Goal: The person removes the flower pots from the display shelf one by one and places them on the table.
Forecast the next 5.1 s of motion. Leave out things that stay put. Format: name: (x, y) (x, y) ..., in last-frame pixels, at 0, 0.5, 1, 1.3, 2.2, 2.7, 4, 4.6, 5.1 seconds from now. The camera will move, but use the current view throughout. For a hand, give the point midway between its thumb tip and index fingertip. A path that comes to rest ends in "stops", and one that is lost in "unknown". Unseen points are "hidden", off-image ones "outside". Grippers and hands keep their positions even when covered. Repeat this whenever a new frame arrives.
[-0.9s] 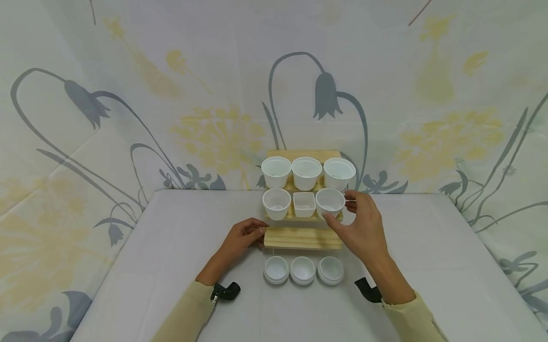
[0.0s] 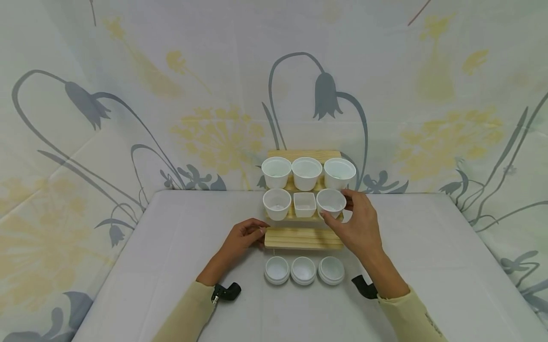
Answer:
round white flower pot: (330, 203) (332, 205) (338, 208) (340, 209) (341, 216) (340, 218) (332, 236) (315, 247) (301, 258)
right hand: (334, 202) (336, 204) (341, 207) (343, 208) (345, 216) (343, 218) (334, 236) (317, 249) (303, 259)

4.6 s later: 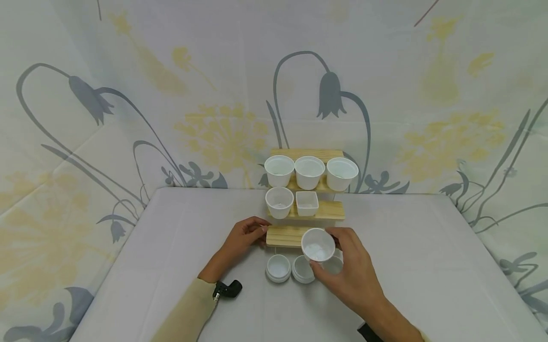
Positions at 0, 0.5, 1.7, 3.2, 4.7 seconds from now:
round white flower pot: (318, 245) (304, 256) (280, 284) (275, 293) (274, 290)
right hand: (319, 248) (305, 257) (282, 285) (277, 293) (279, 290)

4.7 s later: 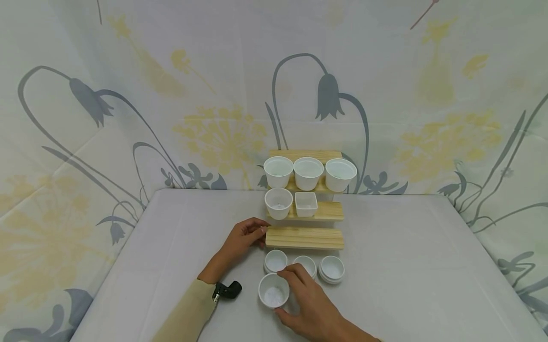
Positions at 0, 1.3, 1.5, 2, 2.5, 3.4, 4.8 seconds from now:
right hand: (279, 291) (293, 245) (295, 235) (291, 222) (289, 212) (282, 202) (287, 203)

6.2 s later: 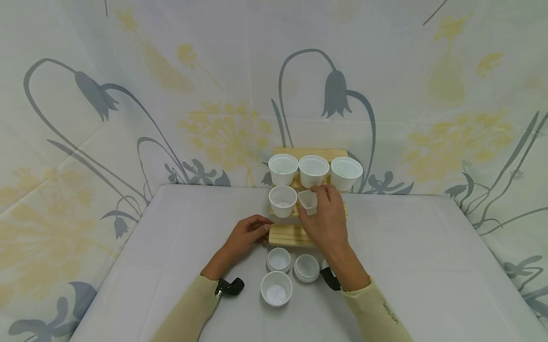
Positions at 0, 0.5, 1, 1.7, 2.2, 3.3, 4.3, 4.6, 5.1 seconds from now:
square white flower pot: (309, 201) (311, 205) (312, 210) (313, 223) (311, 236) (310, 271) (307, 287) stops
right hand: (308, 199) (312, 202) (313, 207) (314, 222) (313, 236) (311, 270) (309, 283) stops

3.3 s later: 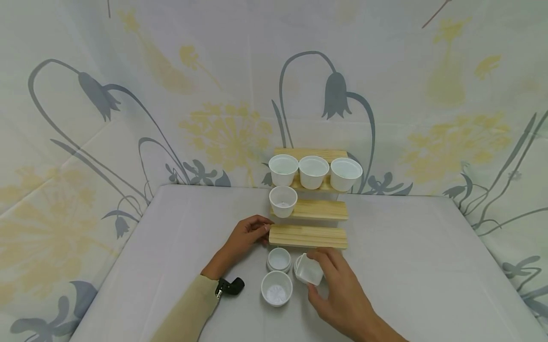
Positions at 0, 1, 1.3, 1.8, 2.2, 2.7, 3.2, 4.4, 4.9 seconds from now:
square white flower pot: (310, 271) (307, 286) (307, 286) (306, 289) stops
right hand: (311, 269) (309, 283) (308, 283) (308, 286) (309, 287) (307, 287) (306, 268) (304, 216) (298, 208)

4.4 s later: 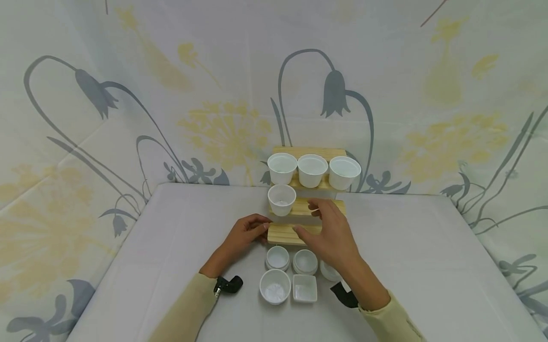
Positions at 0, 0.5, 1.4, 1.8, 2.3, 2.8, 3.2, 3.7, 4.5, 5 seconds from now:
round white flower pot: (282, 199) (282, 199) (282, 199) (282, 199) (285, 202) (292, 206) (295, 212) (303, 221) (314, 237) (321, 246)
right hand: (303, 215) (297, 206) (286, 199) (285, 199) (286, 202) (293, 205) (297, 213) (305, 222) (315, 237) (322, 247)

